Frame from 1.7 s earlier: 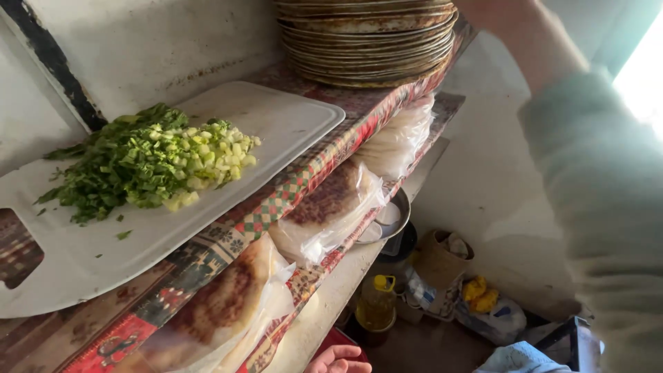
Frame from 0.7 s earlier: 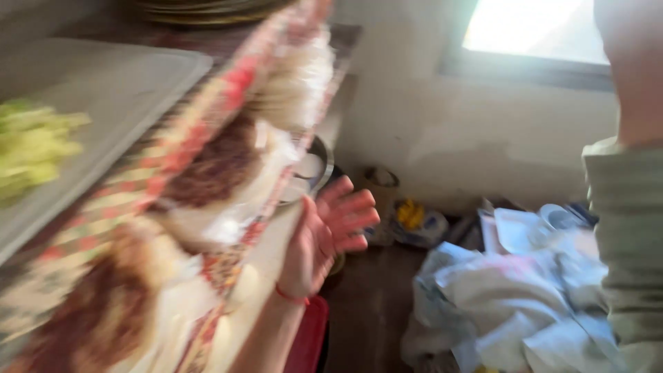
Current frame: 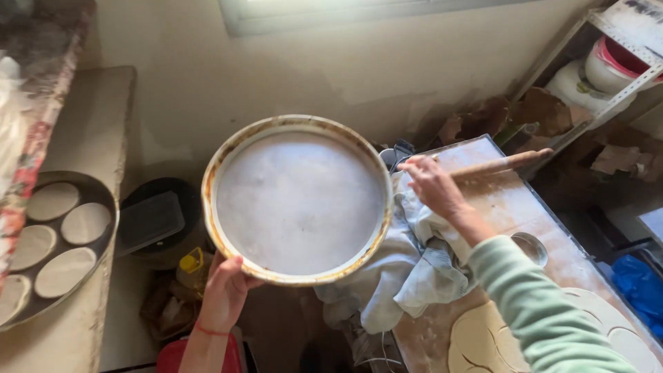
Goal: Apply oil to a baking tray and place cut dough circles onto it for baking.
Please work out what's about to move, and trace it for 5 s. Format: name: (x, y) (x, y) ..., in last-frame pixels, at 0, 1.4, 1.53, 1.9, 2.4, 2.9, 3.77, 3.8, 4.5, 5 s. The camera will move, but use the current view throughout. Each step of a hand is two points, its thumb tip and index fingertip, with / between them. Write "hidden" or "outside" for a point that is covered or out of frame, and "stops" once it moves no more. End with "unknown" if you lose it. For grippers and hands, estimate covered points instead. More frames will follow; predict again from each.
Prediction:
round metal baking tray: (297, 200) (291, 186) (293, 188) (294, 187) (290, 187) (292, 188) (295, 189) (296, 189) (329, 179) (314, 172)
black oil brush: hidden (390, 185) (396, 182) (384, 184) (382, 179) (395, 180) (400, 186) (399, 183) (357, 137) (365, 150)
left hand: (236, 257)/(242, 229) (255, 230)/(256, 214) (258, 230)/(261, 215) (260, 228)/(261, 213) (255, 230)/(257, 216) (258, 229)/(259, 215) (263, 227)/(263, 212) (264, 227)/(264, 212) (292, 220)/(294, 202) (282, 216)/(282, 196)
right hand: (409, 185)/(400, 164) (396, 189)/(394, 184) (398, 180)/(400, 178) (388, 180)/(391, 179) (390, 184)/(386, 179) (399, 178)/(399, 175) (422, 179)/(422, 181) (423, 177)/(423, 179) (362, 152)/(362, 153) (372, 158)/(371, 155)

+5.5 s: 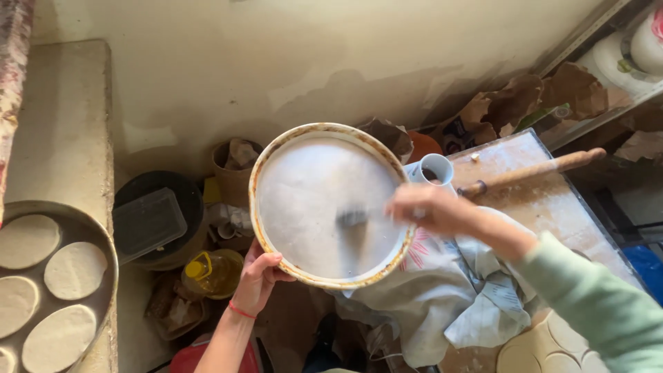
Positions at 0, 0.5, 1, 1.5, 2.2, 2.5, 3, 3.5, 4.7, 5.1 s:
round metal baking tray: (333, 205) (342, 203) (324, 190) (316, 189) (308, 189) (344, 199) (363, 197) (369, 204) (323, 176) (401, 223)
black oil brush: (368, 216) (367, 264) (396, 184) (391, 166) (353, 247) (356, 163) (335, 184) (328, 178) hidden hidden
left hand: (277, 255)/(281, 226) (288, 246)/(294, 218) (296, 261)/(286, 225) (290, 261)/(281, 229) (283, 254)/(276, 227) (298, 257)/(294, 222) (307, 246)/(309, 211) (313, 252)/(313, 212) (281, 258)/(277, 227) (335, 278)/(340, 248)
right hand: (402, 215)/(404, 213) (395, 252)/(388, 254) (403, 186)/(408, 185) (398, 177)/(404, 178) (382, 235)/(382, 235) (377, 182)/(377, 178) (376, 191)/(377, 188) (374, 203)/(360, 200) (446, 224)/(445, 206) (564, 303)/(567, 302)

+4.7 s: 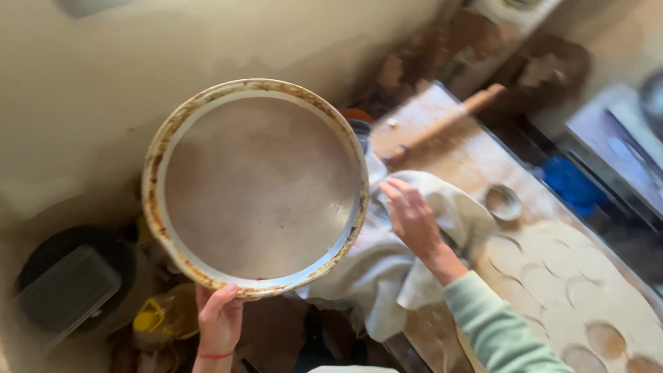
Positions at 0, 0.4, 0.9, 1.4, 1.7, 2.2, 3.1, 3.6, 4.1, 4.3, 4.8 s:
round metal baking tray: (256, 189) (353, 211) (354, 256) (383, 256) (393, 261) (476, 272) (373, 227) (369, 224) (377, 225) (386, 229) (467, 238)
dough circle: (504, 255) (504, 255) (504, 255) (512, 234) (561, 240) (499, 284) (384, 233) (380, 231) (388, 231) (395, 234) (474, 244)
dough circle: hidden (517, 320) (517, 320) (517, 320) (517, 320) (517, 320) (517, 320) (517, 320) (517, 320) (514, 315) (585, 311)
left hand: (231, 288)/(221, 255) (297, 289)/(297, 255) (306, 325)/(302, 288) (328, 323)/(321, 287) (341, 326)/(334, 287) (409, 316)/(407, 280) (324, 300)/(320, 260) (322, 299)/(316, 261) (328, 297)/(324, 264) (336, 299)/(333, 265) (418, 292)/(412, 261)
right hand: (393, 202)/(388, 186) (526, 242)/(528, 240) (505, 227)/(509, 229) (514, 228)/(509, 220) (563, 232)/(559, 225) (508, 272)/(501, 259) (560, 301)/(559, 299) (524, 304)/(524, 300) (519, 302)/(524, 303) (516, 305)/(524, 303) (572, 321)/(567, 310)

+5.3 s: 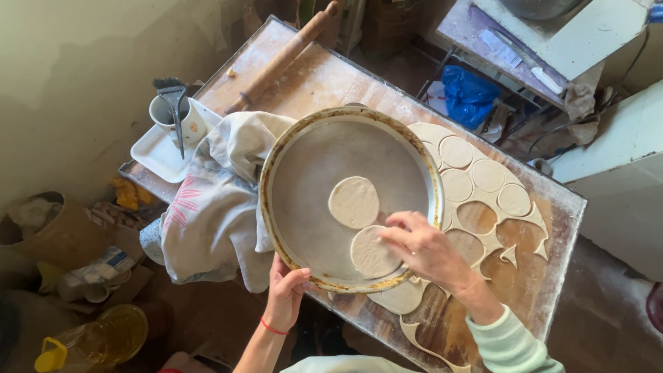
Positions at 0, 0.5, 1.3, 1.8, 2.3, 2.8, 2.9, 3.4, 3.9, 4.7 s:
round metal baking tray: (351, 199) (235, 184) (273, 188) (278, 191) (301, 197) (327, 210) (320, 207) (277, 194) (293, 198) (341, 205)
dough circle: (353, 202) (251, 187) (284, 192) (287, 195) (308, 201) (333, 214) (326, 212) (289, 199) (302, 203) (345, 210)
dough circle: (375, 251) (291, 229) (318, 238) (319, 241) (335, 249) (353, 268) (347, 265) (317, 247) (327, 252) (362, 263)
dough circle: (372, 261) (372, 261) (372, 261) (393, 235) (392, 235) (385, 224) (382, 216) (345, 193) (359, 200) (402, 217)
dough circle: (399, 296) (399, 296) (399, 296) (399, 296) (399, 296) (399, 296) (399, 296) (399, 296) (409, 289) (488, 249)
dough scraps: (405, 266) (405, 268) (427, 263) stops
left hand: (304, 270)/(299, 240) (216, 283)/(206, 253) (238, 278)/(231, 251) (243, 278)/(234, 249) (257, 280)/(252, 249) (270, 288)/(267, 255) (266, 288)/(263, 255) (235, 282)/(233, 253) (246, 283)/(242, 255) (281, 281)/(279, 248)
right hand: (391, 245)/(383, 235) (401, 255)/(405, 251) (384, 250)/(389, 248) (400, 238)/(392, 229) (409, 231)/(395, 221) (389, 215)/(377, 206) (408, 214)/(400, 200) (416, 263)/(421, 262) (405, 282)/(401, 266) (497, 243)/(493, 232)

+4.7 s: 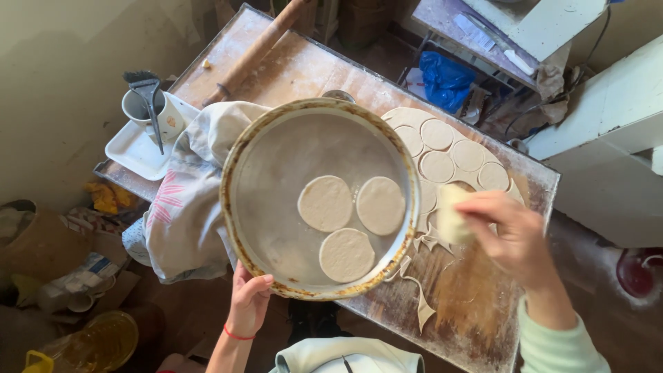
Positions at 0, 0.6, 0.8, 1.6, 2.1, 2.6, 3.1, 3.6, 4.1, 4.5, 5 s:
round metal baking tray: (321, 199) (354, 239) (321, 231) (212, 220) (214, 219) (206, 226) (213, 223) (219, 221) (274, 211) (339, 222) (371, 241)
dough circle: (325, 203) (352, 241) (321, 233) (225, 221) (227, 221) (219, 227) (225, 225) (233, 222) (282, 213) (339, 224) (368, 241)
dough circle: (346, 255) (356, 301) (333, 292) (264, 266) (265, 267) (261, 273) (265, 271) (267, 269) (308, 264) (353, 280) (375, 300)
dough circle: (380, 205) (408, 262) (380, 246) (285, 204) (288, 204) (281, 207) (288, 206) (292, 208) (337, 211) (393, 236) (422, 260)
dough circle: (454, 214) (387, 200) (359, 184) (235, 160) (234, 160) (221, 166) (226, 165) (238, 165) (304, 163) (376, 173) (410, 202)
dough circle: hidden hidden hidden (341, 225) (341, 225) (341, 225) (342, 226) (342, 225) (462, 189) (369, 204) (359, 178)
dough scraps: (423, 243) hidden hidden (390, 264) (374, 257) (401, 244) (399, 236) stops
left hand: (266, 278)/(262, 246) (270, 298)/(277, 259) (246, 303)/(251, 269) (171, 319)/(170, 289) (174, 320)/(172, 289) (170, 332)/(165, 301) (173, 329)/(170, 296) (178, 320)/(171, 286) (225, 296)/(219, 264) (273, 288)/(271, 254) (293, 298)/(295, 259)
right hand: (468, 218)/(463, 208) (398, 188)/(385, 187) (418, 169)/(410, 156) (383, 235)/(382, 231) (372, 240)/(372, 234) (407, 269)/(404, 264) (352, 217)/(357, 217) (346, 221)/(342, 209) (464, 189)/(464, 182) (384, 198)/(374, 191) (371, 164)/(361, 155)

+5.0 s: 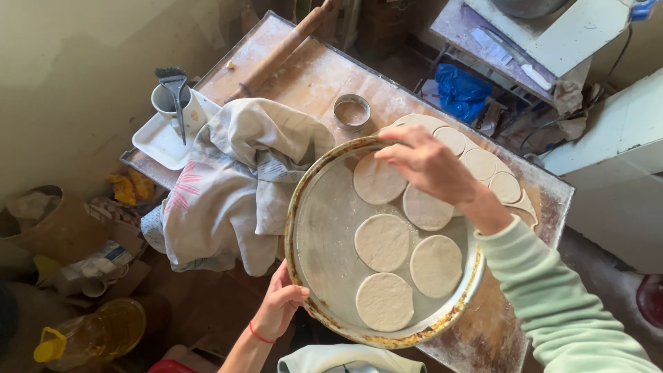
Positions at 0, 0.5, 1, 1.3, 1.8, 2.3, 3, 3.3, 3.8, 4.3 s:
round metal baking tray: (385, 242) (254, 217) stops
dough circle: (382, 242) (266, 220) stops
dough circle: (384, 301) (293, 270) stops
dough circle: (436, 266) (324, 215) stops
dough circle: (428, 205) (293, 163) stops
dough circle: (379, 178) (236, 163) stops
dough circle: (382, 198) (382, 198) (382, 198) (382, 198) (382, 198) (379, 204) (372, 219) stops
dough scraps: (415, 241) (415, 241) (397, 239) (404, 233) (403, 238) (403, 244) (403, 244) (403, 244) (403, 244) (402, 235)
left hand: (304, 291)/(309, 254) (205, 304)/(206, 272) stops
right hand: (392, 165)/(383, 156) (417, 187)/(419, 185) (373, 199)/(379, 183) (351, 228)/(351, 216) (407, 209)/(406, 206) (385, 205)/(380, 201) (384, 208)/(376, 199) (387, 208)/(380, 199) (392, 215)/(394, 209) (410, 215)/(401, 205)

